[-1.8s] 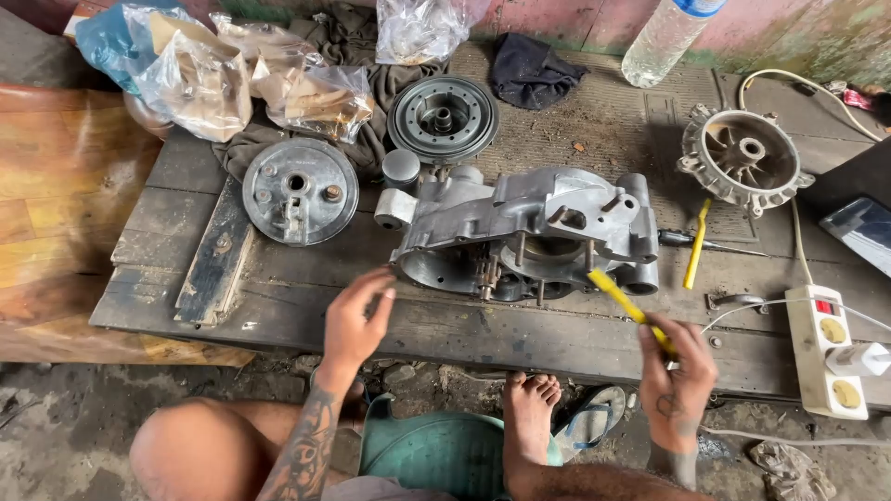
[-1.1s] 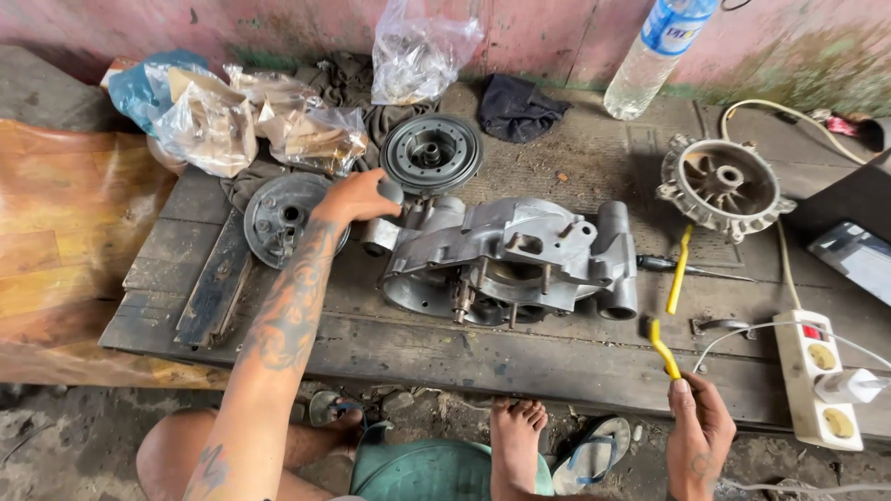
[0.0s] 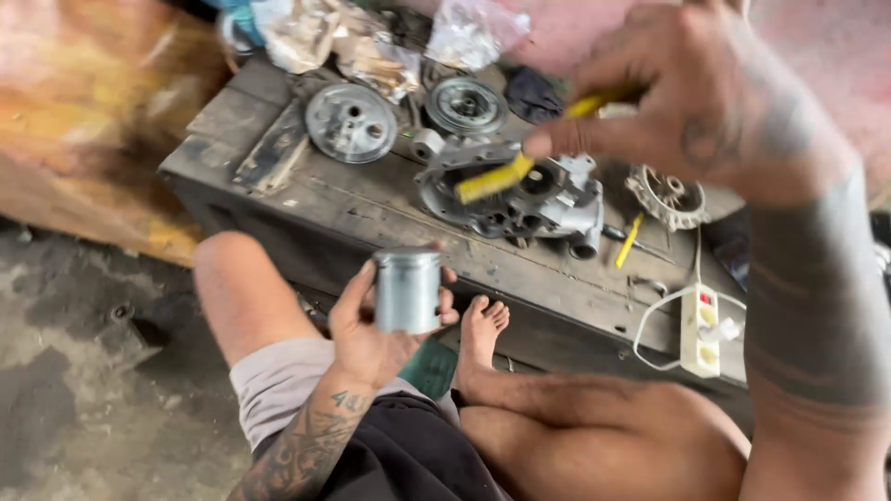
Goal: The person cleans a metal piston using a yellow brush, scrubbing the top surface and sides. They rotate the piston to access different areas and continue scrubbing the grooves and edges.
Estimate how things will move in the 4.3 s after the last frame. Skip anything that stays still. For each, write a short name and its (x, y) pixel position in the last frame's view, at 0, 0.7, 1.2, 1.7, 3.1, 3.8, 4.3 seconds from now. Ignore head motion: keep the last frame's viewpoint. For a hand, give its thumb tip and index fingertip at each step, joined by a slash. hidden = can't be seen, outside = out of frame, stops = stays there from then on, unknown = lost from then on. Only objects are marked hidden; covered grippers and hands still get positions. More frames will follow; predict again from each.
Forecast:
metal piston: (408, 289) (437, 310) (451, 315) (434, 302) (468, 332) (493, 356) (508, 385)
yellow brush: (557, 128) (489, 214) (492, 243) (505, 181) (537, 217) (567, 318) (588, 283)
left hand: (370, 264)/(439, 244) (454, 338)/(433, 268) (466, 349)/(444, 276) (463, 330)/(430, 263) (487, 371)/(471, 291) (517, 404)/(505, 314) (516, 428)/(513, 337)
right hand: (539, 147)/(568, 136) (462, 253)/(482, 234) (439, 285)/(487, 265) (446, 258)/(475, 230) (463, 289)/(511, 269) (509, 372)/(554, 343) (504, 347)/(565, 322)

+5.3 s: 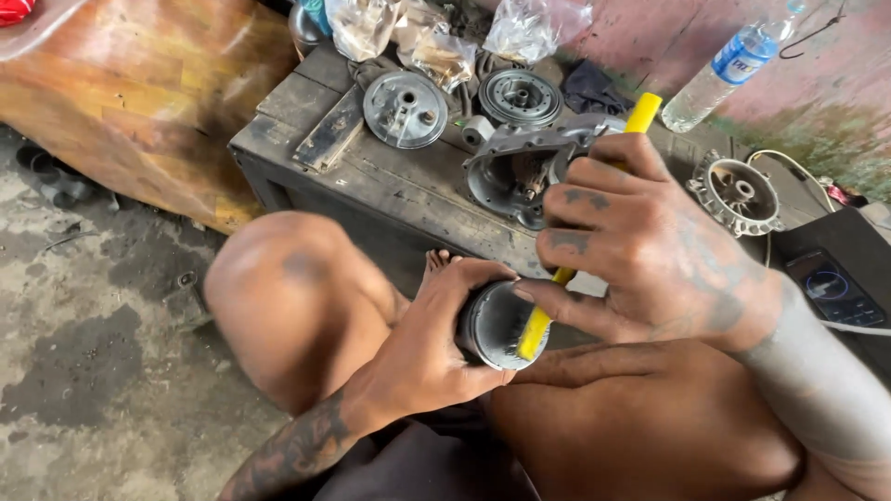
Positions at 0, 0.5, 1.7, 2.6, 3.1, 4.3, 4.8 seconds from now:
metal piston: (503, 326) (524, 357) (503, 221) (611, 207) (623, 218) (600, 233) (589, 253)
yellow brush: (582, 234) (636, 208) (644, 122) (770, 113) (739, 141) (720, 156) (693, 190)
left hand: (512, 367)/(508, 276) (529, 400)/(532, 299) (510, 281)/(530, 180) (588, 249)/(652, 186) (614, 259)/(655, 202) (579, 274)/(642, 218) (571, 290)/(624, 245)
right hand: (517, 285)/(570, 262) (537, 258)/(607, 247) (544, 139)/(601, 158) (673, 105)/(699, 136) (656, 127)/(673, 149) (622, 163)/(665, 183) (613, 196)/(653, 207)

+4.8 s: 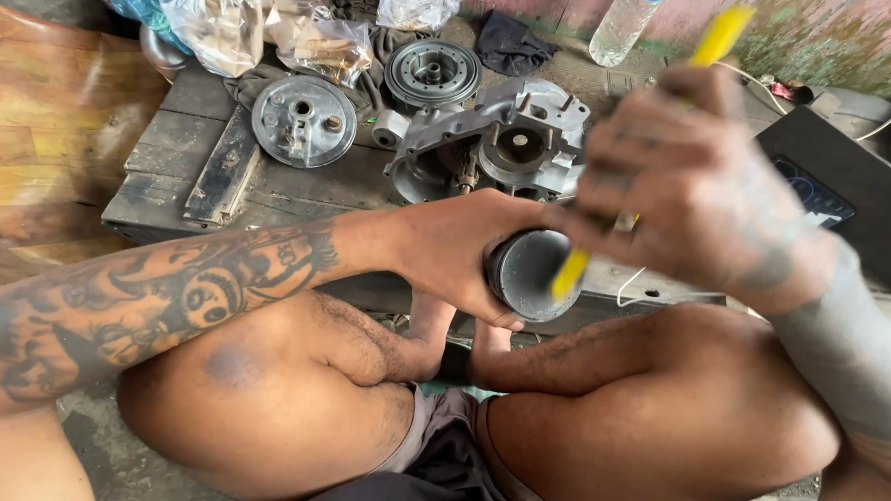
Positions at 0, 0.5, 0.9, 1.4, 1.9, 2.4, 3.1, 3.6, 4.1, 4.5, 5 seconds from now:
metal piston: (535, 276) (525, 270) (533, 255) (530, 238) (529, 213) (537, 234) (553, 244) (551, 244) (555, 227) (553, 212) (563, 201)
yellow brush: (640, 174) (616, 195) (671, 146) (684, 143) (683, 143) (690, 136) (726, 105) (733, 112) (776, 117) (727, 129) (834, 115)
left hand: (523, 329)/(574, 255) (520, 339)/(585, 251) (530, 331)/(569, 253) (530, 307)/(572, 233) (529, 294)/(573, 214) (535, 306)/(580, 219) (541, 307)/(573, 239) (546, 299)/(577, 231) (558, 299)/(603, 205) (558, 299)/(596, 205) (566, 212)/(615, 175)
right hand: (543, 201)/(596, 203) (535, 227)/(588, 222) (571, 147)/(637, 169) (577, 148)/(633, 172) (583, 153)/(628, 170) (584, 137)/(641, 163) (590, 115)/(639, 160) (574, 132)/(630, 164) (609, 123)/(676, 164) (598, 151)/(653, 181) (676, 110)/(734, 153)

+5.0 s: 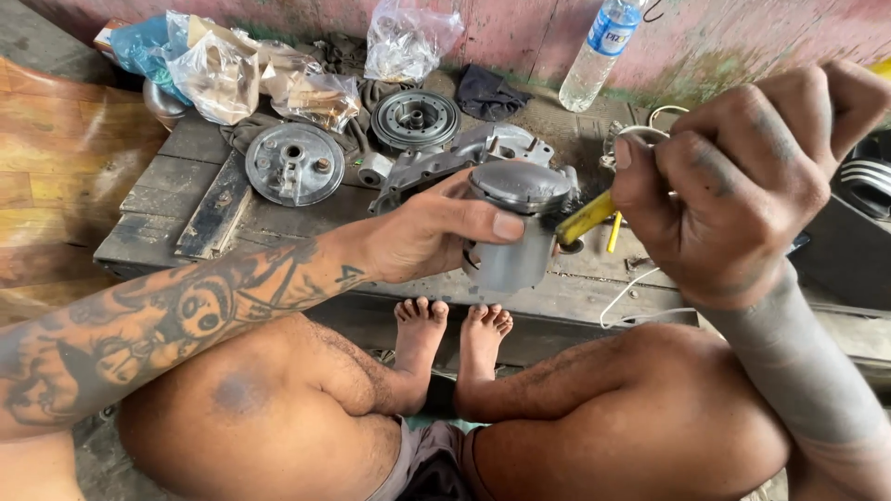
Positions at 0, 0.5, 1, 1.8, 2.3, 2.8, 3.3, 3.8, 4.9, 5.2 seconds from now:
metal piston: (517, 227) (525, 214) (525, 215) (521, 229) (525, 232) (531, 244) (536, 229) (526, 238) (523, 229) (515, 230)
yellow brush: (717, 153) (714, 146) (695, 150) (680, 164) (684, 155) (688, 149) (686, 141) (666, 143) (681, 145) (665, 156)
left hand: (515, 235)/(561, 205) (495, 201)/(551, 179) (535, 200)/(544, 193) (526, 198)/(548, 199) (524, 190)/(562, 198) (534, 213)/(560, 211) (536, 221)/(566, 180) (535, 204)/(566, 191) (536, 203)/(550, 189) (516, 194)/(547, 189)
right hand: (599, 151)/(652, 185) (600, 132)/(649, 188) (567, 146)/(628, 198) (546, 167)/(613, 210) (553, 155)/(616, 206) (567, 141)/(628, 196) (559, 162)/(607, 210) (547, 163)/(604, 193) (551, 144)/(616, 190) (539, 163)/(595, 201)

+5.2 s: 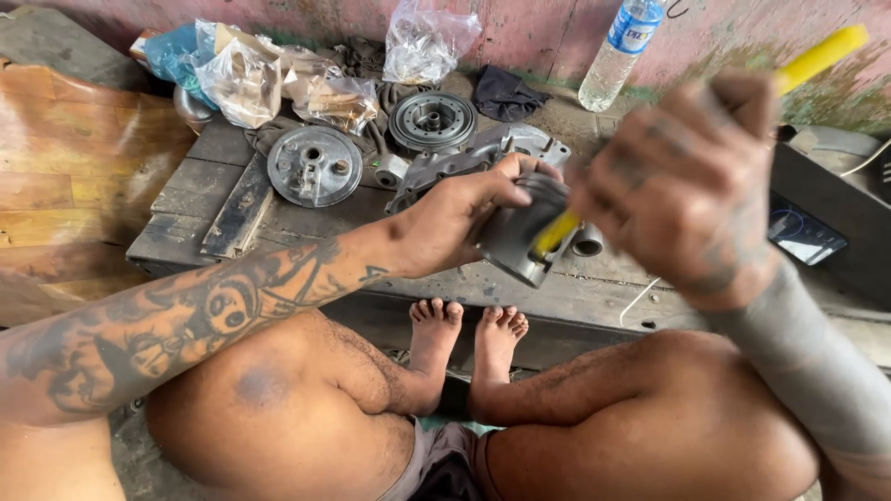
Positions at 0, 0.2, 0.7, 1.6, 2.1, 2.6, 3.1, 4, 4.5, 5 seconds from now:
metal piston: (526, 228) (535, 223) (541, 220) (543, 224) (545, 222) (542, 214) (540, 239) (531, 260) (539, 242) (543, 222)
yellow brush: (682, 150) (696, 129) (687, 133) (681, 138) (725, 103) (723, 115) (677, 143) (634, 194) (639, 199) (667, 182)
left hand: (528, 191)/(560, 186) (531, 202)/(558, 173) (541, 227)/(563, 147) (530, 261)/(556, 127) (524, 253)/(561, 143) (532, 257)/(548, 129) (535, 288)/(565, 134) (534, 297)/(575, 147) (535, 292)/(579, 167) (541, 266)/(572, 159)
right hand: (550, 159)/(608, 198) (568, 146)/(609, 199) (583, 121)/(637, 171) (570, 127)/(625, 168) (616, 91)/(669, 123) (601, 107)/(673, 141) (572, 142)/(637, 189) (556, 191)/(621, 211) (566, 190)/(624, 209) (590, 168)/(645, 197)

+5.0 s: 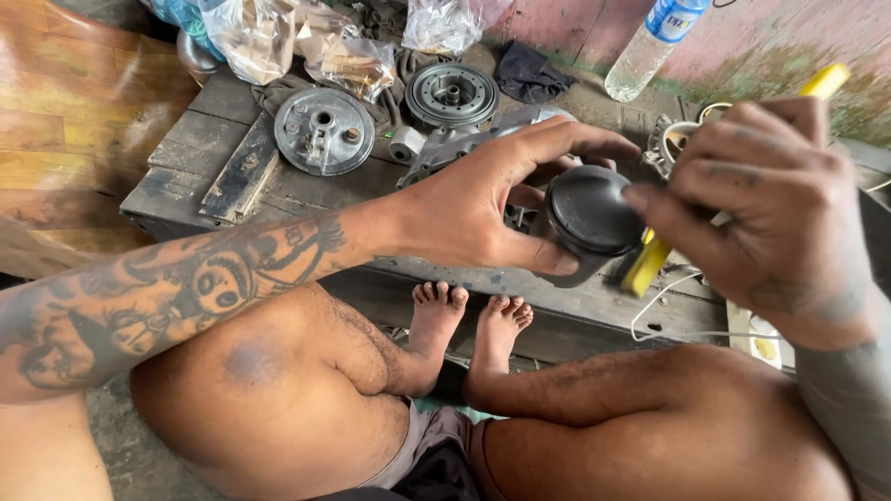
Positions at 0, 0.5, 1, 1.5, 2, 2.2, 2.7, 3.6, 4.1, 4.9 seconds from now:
metal piston: (588, 220) (571, 225) (579, 246) (575, 230) (583, 227) (581, 221) (581, 228) (580, 248) (581, 222) (586, 217)
yellow brush: (727, 188) (735, 173) (731, 167) (732, 167) (744, 167) (722, 190) (732, 184) (681, 203) (715, 185) (733, 159)
left hand: (580, 268)/(630, 152) (563, 272)/(618, 157) (568, 291)/(626, 159) (571, 280)/(617, 165) (576, 277)/(622, 169) (575, 268)/(618, 167) (578, 286)/(620, 172) (572, 295)/(630, 130) (569, 277)/(619, 119) (575, 266)/(630, 132)
right hand: (641, 164)/(697, 202) (627, 147)/(692, 183) (614, 172)/(673, 203) (617, 172)/(666, 201) (634, 158)/(681, 180) (632, 168)/(680, 206) (626, 163)/(683, 204) (600, 183)/(640, 206) (614, 179)/(668, 205) (627, 166)/(665, 179)

